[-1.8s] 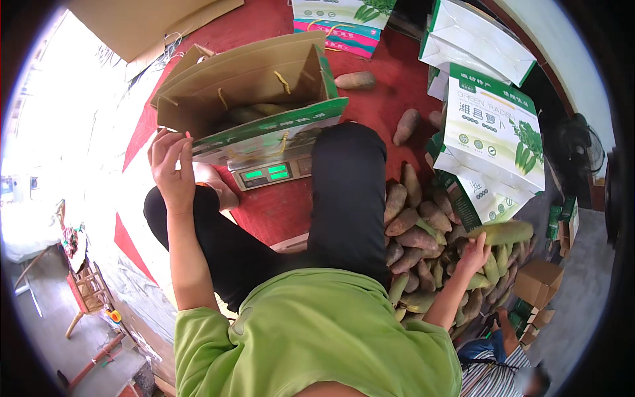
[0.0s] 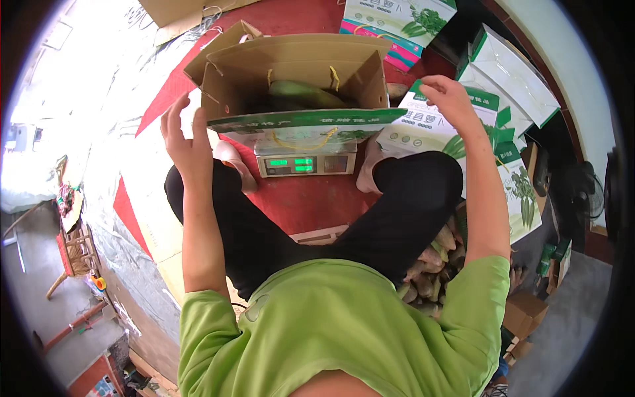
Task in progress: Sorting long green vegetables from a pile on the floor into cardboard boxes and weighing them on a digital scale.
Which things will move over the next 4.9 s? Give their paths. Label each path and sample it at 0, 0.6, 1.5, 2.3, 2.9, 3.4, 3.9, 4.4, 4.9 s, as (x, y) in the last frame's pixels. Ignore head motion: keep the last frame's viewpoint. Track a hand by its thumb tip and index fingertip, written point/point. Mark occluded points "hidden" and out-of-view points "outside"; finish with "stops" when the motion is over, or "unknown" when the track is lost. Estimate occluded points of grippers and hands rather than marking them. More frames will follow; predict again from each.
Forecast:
green and white cardboard gift box: (296, 94) (295, 98) (134, 157) (207, 336) (212, 305) hidden hidden hidden hidden
green and white cardboard gift box: (432, 127) (432, 127) (432, 127) (432, 127) (432, 127) (432, 127) (442, 137) (449, 134) (470, 107)
left hand: (202, 110)/(191, 95) (258, 120)/(263, 115) (116, 212)/(114, 213) (203, 361)/(206, 360) (175, 259)/(174, 251) (230, 137)/(237, 127) (287, 129)/(294, 124) (294, 129)/(301, 123) (283, 123)/(288, 117)
right hand: (423, 90)/(424, 83) (358, 39)/(358, 35) (132, 75)/(135, 65) (199, 314)/(201, 302) (243, 127)/(241, 122) (488, 180)/(484, 179) (491, 138)/(488, 139) (496, 131)/(487, 139) (510, 79)/(509, 94)

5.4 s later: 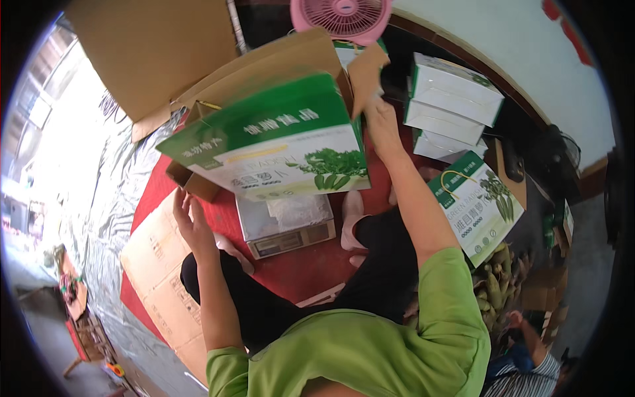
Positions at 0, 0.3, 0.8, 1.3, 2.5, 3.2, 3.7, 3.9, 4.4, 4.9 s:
green and white cardboard gift box: (278, 134) (276, 180) (284, 177) (278, 178) (263, 177) (279, 182) stops
stubby brownish radish: hidden hidden hidden hidden (428, 288) (427, 249) (424, 214) (405, 153) (261, 200) hidden
left hand: (196, 199)/(184, 188) (175, 208)/(180, 198) (247, 215)/(237, 197) (244, 213)/(244, 205) (236, 203)/(236, 194) (246, 214)/(245, 211) (252, 213)/(250, 213) (251, 214)/(250, 213) (253, 218)/(253, 217) (247, 218)/(247, 214)
right hand: (367, 105)/(367, 117) (338, 155)/(335, 155) (354, 146)/(348, 143) (339, 153)/(335, 148) (406, 279)/(406, 284) (403, 273)/(406, 277) (420, 231)/(423, 222) (407, 181)/(411, 154) (281, 210)/(280, 197) (268, 194)/(259, 175)

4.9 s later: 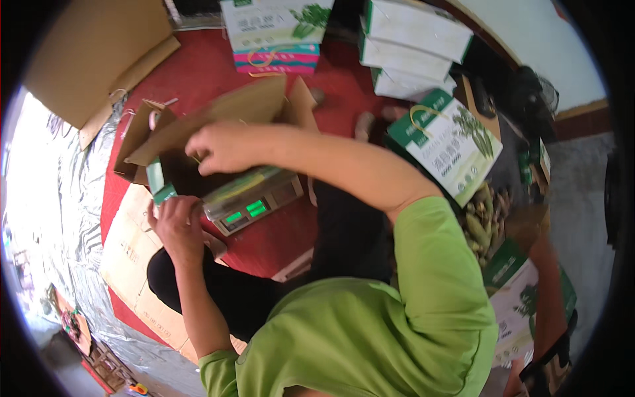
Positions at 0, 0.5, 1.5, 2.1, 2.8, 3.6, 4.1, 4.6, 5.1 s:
green radish with a thin root: hidden (365, 186) (351, 191) (384, 108) hidden hidden hidden hidden hidden
left hand: (193, 206)/(192, 202) (186, 201)/(184, 197) (188, 205)/(187, 202) (199, 209)/(197, 207) (193, 208)/(191, 206) (182, 203)/(179, 200) stops
right hand: (207, 172)/(193, 153) (387, 177)/(387, 171) (357, 179)/(357, 179) (427, 116)/(428, 99) (234, 143)/(238, 127) (412, 226)/(413, 225) (435, 230)/(441, 227) (440, 243)/(447, 237) (422, 241)/(438, 239)

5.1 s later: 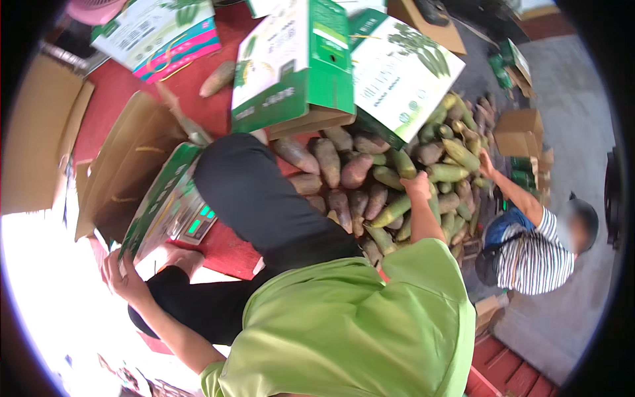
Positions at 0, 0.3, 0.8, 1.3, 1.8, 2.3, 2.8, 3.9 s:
green and white cardboard gift box: (139, 174) (143, 178) (134, 195) (142, 186) (140, 181) (143, 176) (142, 178) (137, 197)
long green radish: (404, 165) (407, 170) (389, 156) (122, 178) hidden hidden hidden (166, 170)
tapered green radish: hidden hidden hidden hidden (446, 217) (426, 187) (422, 188) (82, 150)
left hand: (125, 251)/(122, 249) (132, 251)/(129, 249) (138, 258)/(136, 256) (132, 256)/(130, 253) (127, 252)/(126, 249) (124, 251)/(119, 248) (122, 252)/(117, 249) (135, 251)/(130, 247)
right hand: (402, 182)/(420, 176) (410, 178)/(412, 182) (411, 184)/(400, 166) (131, 188)/(144, 160) (240, 130)/(241, 121) (428, 189)/(435, 185) (425, 202)/(434, 192) (115, 172)/(93, 119)

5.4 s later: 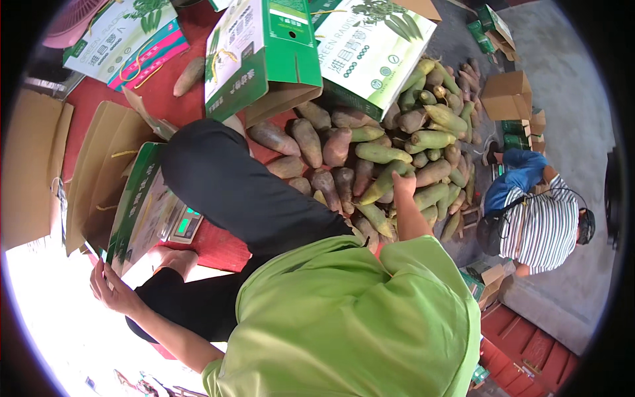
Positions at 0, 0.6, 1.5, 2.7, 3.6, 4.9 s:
green and white cardboard gift box: (121, 184) (119, 192) (112, 209) (125, 185) (116, 191) (105, 213)
long curved green radish: (383, 183) (377, 194) (68, 179) hidden hidden hidden
thick pale green radish: (382, 153) (382, 153) (382, 153) (380, 155) (373, 137) (107, 216)
left hand: (105, 263)/(101, 259) (119, 261)/(117, 263) (121, 253)/(115, 254) (105, 260)/(103, 256) (118, 257)/(114, 257) (131, 255)/(121, 256)
right hand: (393, 171)/(403, 171) (385, 175)/(390, 177) (128, 123)/(92, 106) (384, 145)/(387, 137) (386, 166)/(387, 143) (126, 203)/(111, 190)

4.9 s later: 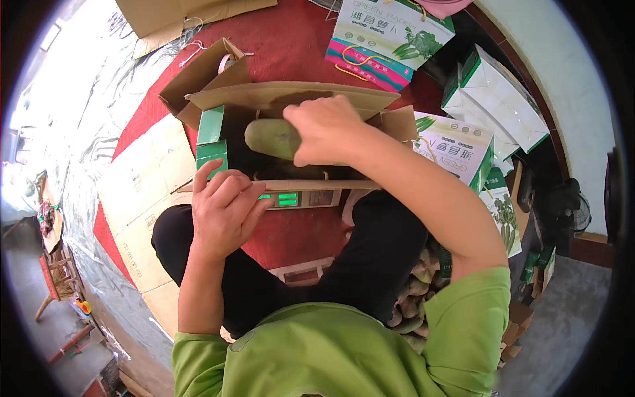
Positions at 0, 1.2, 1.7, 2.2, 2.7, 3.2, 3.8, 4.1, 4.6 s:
green and white cardboard gift box: (298, 144) (309, 154) (306, 142) (313, 158) (318, 146) (306, 151) (300, 156) (306, 156) (310, 153)
thick pale green radish: (278, 139) hidden hidden hidden (283, 163) (283, 163) hidden hidden hidden
long olive green radish: hidden (377, 323) (377, 323) (401, 306) (429, 282) (499, 159) (313, 160) stops
left hand: (270, 201)/(261, 189) (235, 170)/(241, 162) (220, 159)/(227, 150) (241, 168)/(243, 161) (261, 187)/(256, 174) (260, 184)/(258, 175) (252, 179)/(247, 171) (251, 177)/(246, 170) (243, 174)/(242, 168)
right hand: (308, 158)/(303, 128) (435, 289)/(438, 287) (385, 317)/(389, 314) (367, 319)/(381, 310) (419, 289)/(438, 276) (501, 167)/(538, 138) (417, 147)/(420, 128) (439, 222)/(439, 217) (404, 253)/(404, 260)

